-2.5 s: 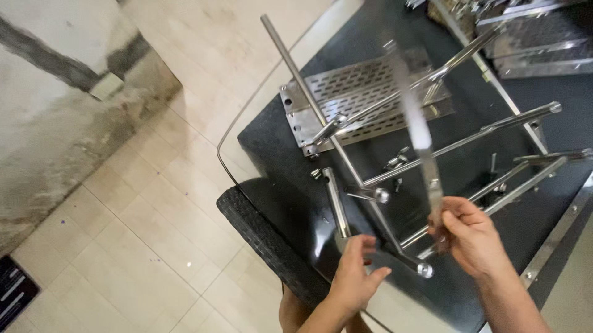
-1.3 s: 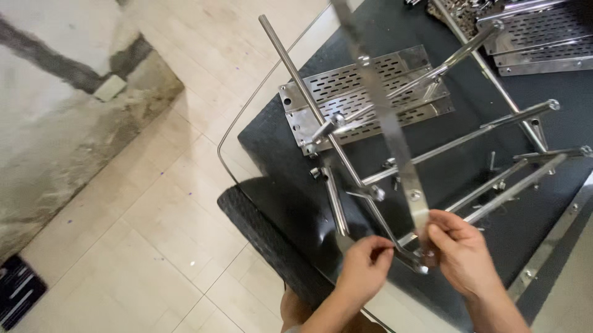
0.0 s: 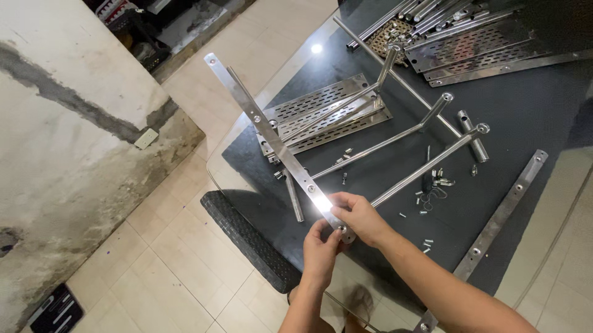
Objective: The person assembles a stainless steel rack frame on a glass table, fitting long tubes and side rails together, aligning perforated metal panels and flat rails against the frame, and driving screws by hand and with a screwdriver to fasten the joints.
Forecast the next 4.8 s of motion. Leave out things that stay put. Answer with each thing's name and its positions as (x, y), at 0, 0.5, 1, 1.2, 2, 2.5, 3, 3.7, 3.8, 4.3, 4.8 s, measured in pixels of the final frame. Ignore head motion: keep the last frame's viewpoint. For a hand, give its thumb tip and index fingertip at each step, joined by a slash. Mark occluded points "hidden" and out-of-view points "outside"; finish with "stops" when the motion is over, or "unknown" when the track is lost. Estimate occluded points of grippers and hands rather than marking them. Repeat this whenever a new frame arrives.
long flat steel rail: (278, 148) (274, 146) (273, 146) (274, 147) (268, 169) (287, 136) (281, 145) stops
tubular steel rack frame: (371, 150) (373, 148) (379, 151) (380, 152) (366, 151) (369, 150) (360, 154) (356, 156) (358, 156) (362, 160) (366, 158)
right hand: (332, 210)/(324, 202) (388, 212)/(385, 204) (422, 222)/(419, 214) (420, 221)/(417, 215) (350, 224)/(348, 220) (350, 225)/(348, 223) (350, 225)/(347, 222) (345, 222)/(343, 218) (346, 222)/(343, 218) stops

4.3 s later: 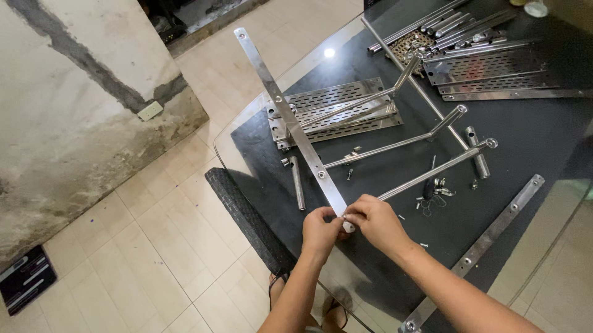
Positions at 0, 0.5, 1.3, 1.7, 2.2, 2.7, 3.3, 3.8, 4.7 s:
right hand: (348, 217)/(348, 213) (346, 214)/(349, 213) (345, 215)/(345, 216) (348, 219)/(346, 214) (345, 218)/(346, 214) (347, 218)/(342, 216) (344, 220)/(343, 216) (347, 220)/(341, 211) (356, 226)/(349, 218)

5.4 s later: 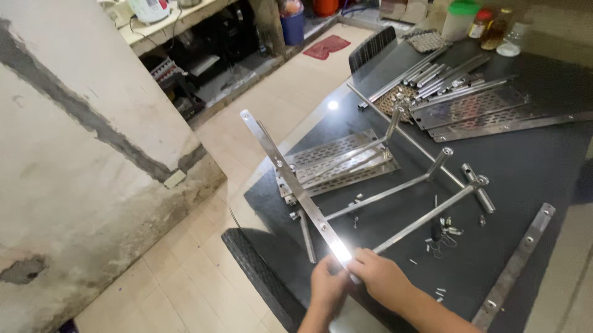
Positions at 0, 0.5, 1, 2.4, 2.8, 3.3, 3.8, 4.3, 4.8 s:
tubular steel rack frame: (380, 196) (378, 197) (380, 197) (381, 196) (374, 204) (370, 207) stops
black-handled screwdriver: (435, 227) (435, 227) (435, 227) (457, 247) (414, 285) (355, 269) (345, 272) (338, 271) (337, 269)
small steel screw: (350, 268) (350, 269) (348, 270) (353, 267) (353, 272) (333, 278) stops
right hand: (357, 278)/(353, 273) (354, 277)/(352, 270) (350, 271)/(352, 269) (469, 251)/(464, 251) (427, 281)/(421, 273) (362, 272)/(357, 258) (355, 280)/(348, 264) (346, 275)/(347, 268) (363, 283)/(343, 262)

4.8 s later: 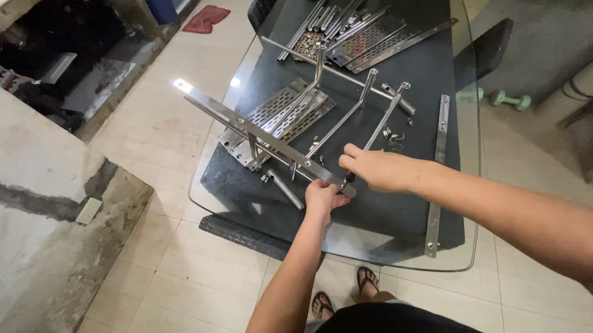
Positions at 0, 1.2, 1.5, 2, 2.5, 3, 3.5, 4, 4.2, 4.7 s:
black-handled screwdriver: (350, 176) (345, 177) (349, 172) (347, 176) (347, 175) (351, 174) (348, 176) (363, 175) (358, 178) (363, 181)
small steel screw: (343, 188) (340, 187) (341, 187) (341, 188) (342, 187) (344, 187) (344, 188) (355, 191) hidden hidden
right hand: (373, 178)/(350, 170) (364, 179)/(343, 170) (350, 173)/(361, 164) (363, 180)/(344, 168) (351, 179)/(349, 169) (353, 177)/(349, 167) (348, 178)/(349, 168) (372, 178)/(354, 175) (358, 179)/(356, 166) (371, 188)/(348, 182)

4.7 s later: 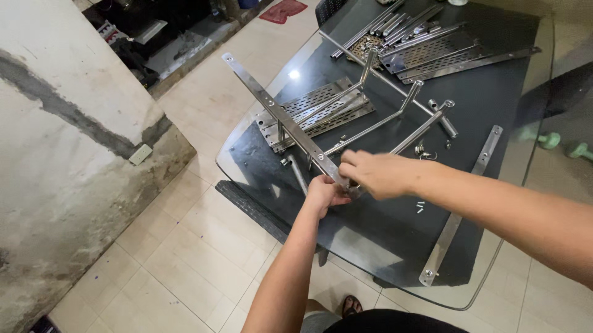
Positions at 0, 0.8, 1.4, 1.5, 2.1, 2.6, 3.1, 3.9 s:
black-handled screwdriver: (350, 177) (352, 179) (354, 178) (352, 178) (348, 180) (358, 179) (397, 132) (399, 182)
left hand: (342, 185)/(341, 181) (342, 185)/(342, 183) (340, 185)/(341, 182) (340, 185)/(340, 184) (342, 185)/(342, 181) (342, 185)/(340, 184) (341, 187)/(337, 187) (316, 172)/(311, 162)
right hand: (364, 189)/(342, 177) (366, 189)/(347, 181) (370, 190)/(346, 179) (364, 188)/(351, 177) (356, 191)/(345, 182) (365, 194)/(368, 184) (403, 142)/(398, 133) (394, 185)/(400, 180)

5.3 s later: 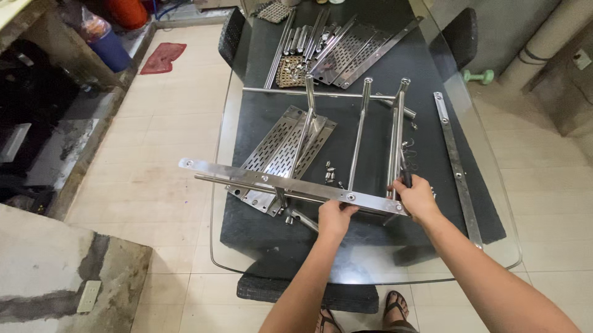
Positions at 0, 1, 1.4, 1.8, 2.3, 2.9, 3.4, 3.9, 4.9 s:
black-handled screwdriver: (407, 175) (402, 176) (402, 177) (367, 186) (350, 189) (348, 187) (347, 187) (355, 181) (361, 188)
left hand: (355, 207)/(348, 200) (355, 204)/(351, 191) (343, 196)/(350, 192) stops
right hand: (394, 183)/(394, 185) (391, 183)/(393, 186) (394, 183)/(400, 182) (360, 200)/(362, 195) (349, 198)/(350, 191) (349, 199)/(351, 192) (348, 201)/(351, 190) (350, 199)/(356, 192) (376, 191)/(367, 189)

